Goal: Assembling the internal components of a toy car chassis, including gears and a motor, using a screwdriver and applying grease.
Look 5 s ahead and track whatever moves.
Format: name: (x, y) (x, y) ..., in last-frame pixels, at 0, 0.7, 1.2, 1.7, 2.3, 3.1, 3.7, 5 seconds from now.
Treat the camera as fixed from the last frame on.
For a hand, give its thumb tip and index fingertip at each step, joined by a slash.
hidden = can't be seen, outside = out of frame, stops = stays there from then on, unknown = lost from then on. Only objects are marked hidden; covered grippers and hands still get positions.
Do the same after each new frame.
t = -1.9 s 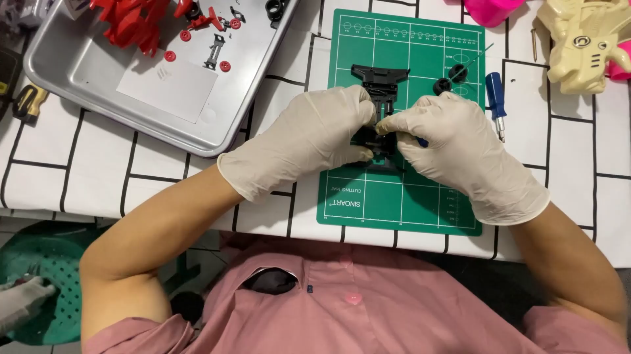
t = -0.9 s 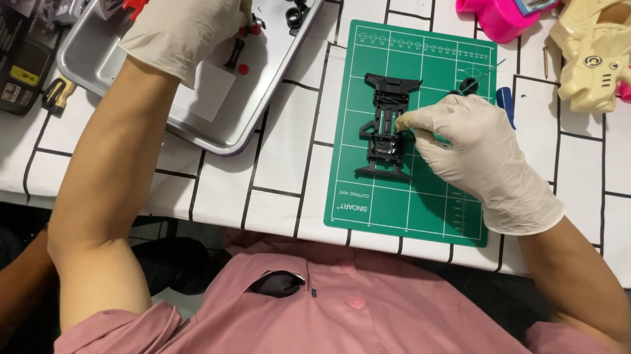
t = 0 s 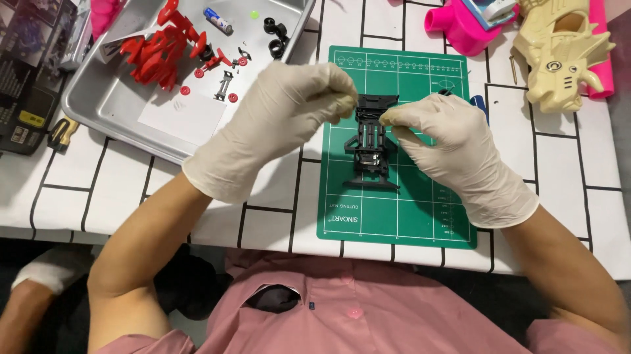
small black and metal terminal piece: hidden hidden (376, 158) hidden hidden hidden (378, 134) (374, 150)
left hand: (343, 100)/(348, 102) (381, 138)/(384, 138) (378, 152)/(376, 139) (358, 182)/(364, 127) (355, 197)/(371, 129) (369, 143)/(368, 136) (365, 138)/(375, 132) (364, 151)/(361, 130)
right hand: (392, 121)/(386, 120) (378, 142)/(382, 128) (370, 154)/(380, 143) (371, 152)/(379, 153) (371, 151)/(376, 147) (366, 152)/(373, 142) (372, 139)/(380, 122) (376, 149)/(374, 119)

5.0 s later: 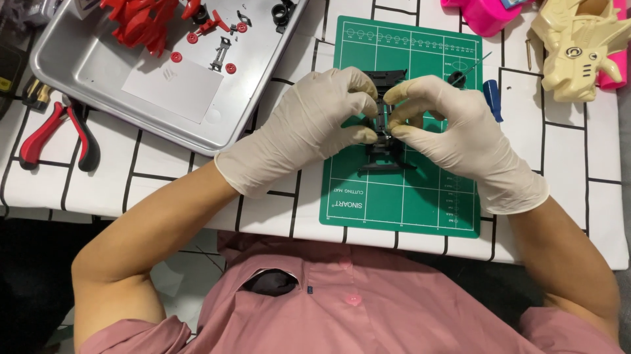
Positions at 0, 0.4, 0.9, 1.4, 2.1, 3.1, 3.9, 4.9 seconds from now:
left hand: (373, 133)/(371, 110) (367, 182)/(372, 109) (367, 180)/(371, 112) (368, 183)/(363, 119) (367, 181)/(371, 109) stops
right hand: (386, 132)/(387, 99) (385, 134)/(378, 111) (384, 128)/(377, 114) (384, 126)/(375, 113) (379, 133)/(377, 109) (380, 141)/(370, 112) stops

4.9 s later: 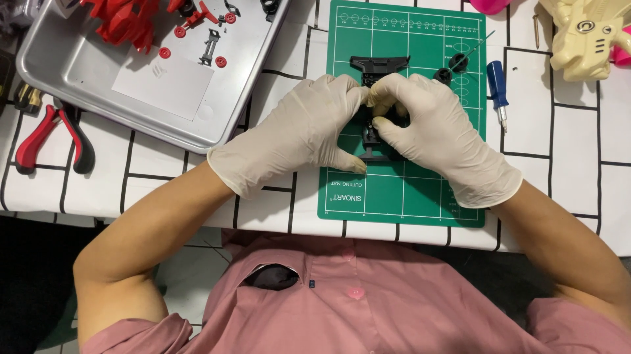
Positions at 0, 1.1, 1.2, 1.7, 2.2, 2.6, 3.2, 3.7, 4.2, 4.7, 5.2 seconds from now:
right hand: (379, 122)/(370, 103) (382, 120)/(371, 102) (381, 120)/(371, 101) (383, 112)/(374, 99) (378, 120)/(373, 97) (408, 115)/(386, 101) (405, 122)/(378, 115) (412, 124)/(384, 116) (410, 125)/(387, 117) (407, 122)/(384, 112) (413, 123)/(385, 120)

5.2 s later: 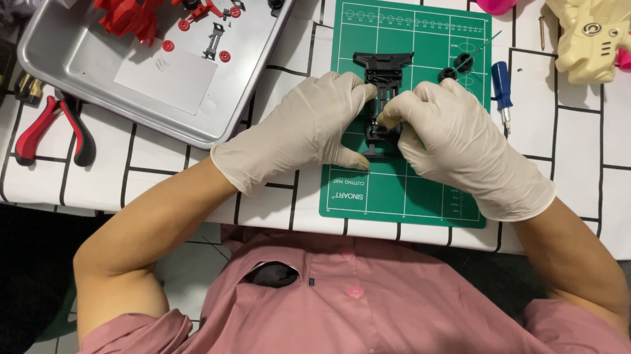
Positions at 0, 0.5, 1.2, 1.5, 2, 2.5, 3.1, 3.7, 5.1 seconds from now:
right hand: (419, 121)/(391, 118) (409, 126)/(388, 118) (417, 128)/(389, 121) (424, 127)/(393, 123) (418, 127)/(393, 125) (417, 129)/(388, 121) (421, 125)/(394, 123) (434, 114)/(405, 104) (442, 114)/(405, 108)

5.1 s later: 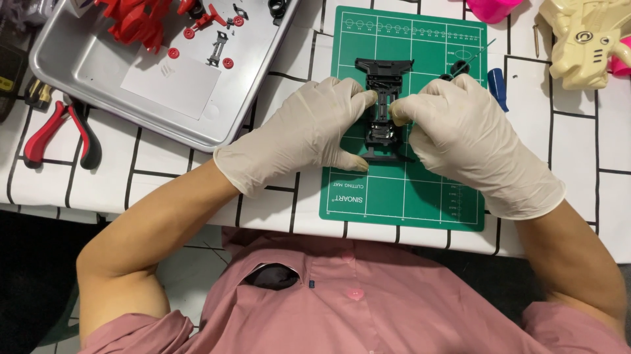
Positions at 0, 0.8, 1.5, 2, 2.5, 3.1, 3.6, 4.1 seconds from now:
small black plastic clip: hidden hidden hidden hidden (331, 52) (390, 111) (398, 102) (390, 78)
left hand: (362, 173)/(364, 106) (305, 17)/(290, 7) (210, 12)/(224, 9) (217, 24)/(228, 22) (328, 44)/(323, 44) (386, 105)/(385, 101) (394, 110)/(391, 99) (385, 127)/(383, 72)
right hand: (439, 120)/(402, 113) (430, 88)/(426, 99) (440, 69)/(432, 67) (448, 66)/(440, 64) (415, 83)/(418, 84) (388, 121)/(408, 106) (402, 103)/(413, 90) (402, 79)/(398, 74)

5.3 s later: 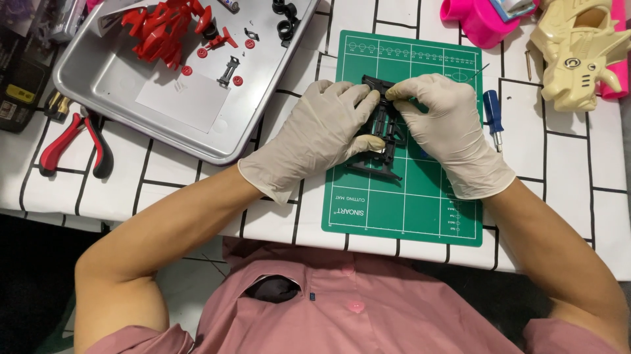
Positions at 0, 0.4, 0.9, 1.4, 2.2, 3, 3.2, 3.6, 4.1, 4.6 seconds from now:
black toy car chassis: (381, 129) (382, 131) (382, 133) (384, 133) (385, 128) (386, 141) (387, 140) (383, 142) (383, 150) (385, 153)
left hand: (380, 147)/(378, 95) (382, 148)/(380, 96) (382, 155)/(379, 101) (383, 156)/(379, 103) (368, 104)/(364, 57) (380, 116)/(375, 94) (379, 117)/(378, 94) (380, 112)/(380, 89) (380, 119)/(382, 96) (380, 125)/(382, 102)
right hand: (397, 97)/(391, 97) (395, 98)/(391, 100) (393, 101)/(387, 94) (389, 101)/(383, 90) (391, 92)/(394, 88) (391, 101)/(393, 100) (391, 100)/(394, 101) (391, 100)/(397, 102) (389, 103)/(392, 111) (397, 109)/(390, 111)

